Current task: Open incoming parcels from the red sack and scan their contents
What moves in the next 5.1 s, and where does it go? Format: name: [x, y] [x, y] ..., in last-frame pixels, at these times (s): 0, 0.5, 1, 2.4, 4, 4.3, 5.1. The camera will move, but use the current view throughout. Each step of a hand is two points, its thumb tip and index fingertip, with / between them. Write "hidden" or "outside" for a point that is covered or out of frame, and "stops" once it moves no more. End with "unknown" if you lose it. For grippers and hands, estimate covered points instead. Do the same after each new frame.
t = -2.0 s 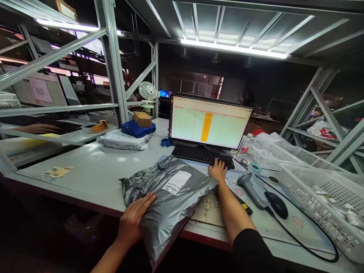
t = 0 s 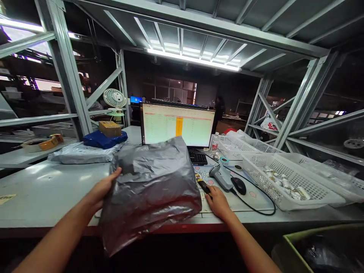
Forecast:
gray plastic mailer bag: hidden [160, 212] [159, 212] [158, 201] [150, 220] [148, 222] [158, 218]
black and yellow utility knife: [205, 187] [206, 190] [173, 189] [207, 189] [207, 189] [207, 189] [203, 188]
right hand: [208, 195]/[206, 186] [208, 194]/[207, 187] [176, 189]/[174, 186] [160, 201]/[162, 191] [154, 241]/[159, 249] [165, 227]/[162, 217] [201, 194]/[198, 189]

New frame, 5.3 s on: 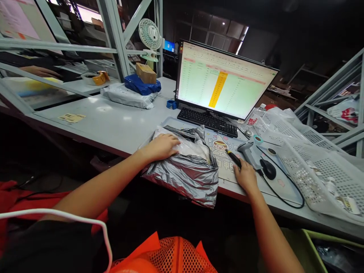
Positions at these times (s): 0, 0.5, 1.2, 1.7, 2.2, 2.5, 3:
gray plastic mailer bag: [185, 168] [187, 167] [181, 153] [182, 153] [179, 141] [183, 143] [185, 155]
black and yellow utility knife: [235, 159] [207, 159] [244, 158] [244, 169] stops
yellow and white bagged clothing: [188, 147] [188, 147] [188, 147] [188, 147] [188, 147] [188, 147] [165, 158]
left hand: [179, 150]/[180, 146] [187, 144]/[186, 146] [180, 142]/[175, 147] [190, 140]/[187, 143] [175, 124]/[173, 126] [168, 109]/[162, 110] [154, 127]/[152, 127]
right hand: [237, 164]/[239, 159] [210, 164]/[207, 158] [244, 163]/[245, 158] [198, 158]/[193, 149] [173, 154]/[173, 152] [167, 165]/[173, 169] [193, 186]/[198, 195]

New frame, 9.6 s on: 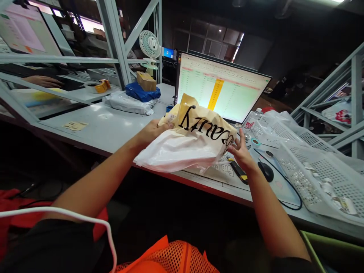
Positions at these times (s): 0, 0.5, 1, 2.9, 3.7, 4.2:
yellow and white bagged clothing: [188, 139] [212, 147] [189, 154] [194, 158] [196, 163] [197, 161]
gray barcode scanner: [247, 158] [247, 158] [247, 158] [231, 149] [189, 128] [210, 130]
left hand: [176, 124]/[175, 129] [176, 131]/[178, 141] unknown
right hand: [226, 146]/[236, 129] [256, 141]/[255, 140] [217, 181]/[207, 176] [234, 156]/[235, 156] [190, 135]/[196, 136] [211, 138]/[215, 140]

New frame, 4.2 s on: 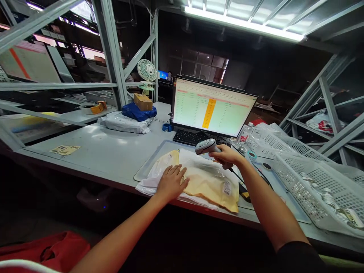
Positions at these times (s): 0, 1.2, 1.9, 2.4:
yellow and white bagged clothing: [196, 180] [196, 180] [164, 164] [163, 163]
gray barcode scanner: [208, 147] [219, 153] [241, 155] [248, 172]
left hand: [187, 178]/[186, 169] [187, 179]/[185, 168] [157, 161]/[151, 155] [154, 161]/[149, 159]
right hand: [209, 156]/[214, 157] [220, 160]/[221, 160] [235, 154]/[239, 153] [210, 151]/[214, 148]

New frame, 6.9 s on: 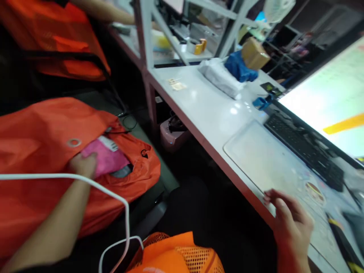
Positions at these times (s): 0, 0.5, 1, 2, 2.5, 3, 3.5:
pink plastic mailer bag: hidden hidden [309, 181] [300, 193] [299, 195] [298, 193] [293, 193]

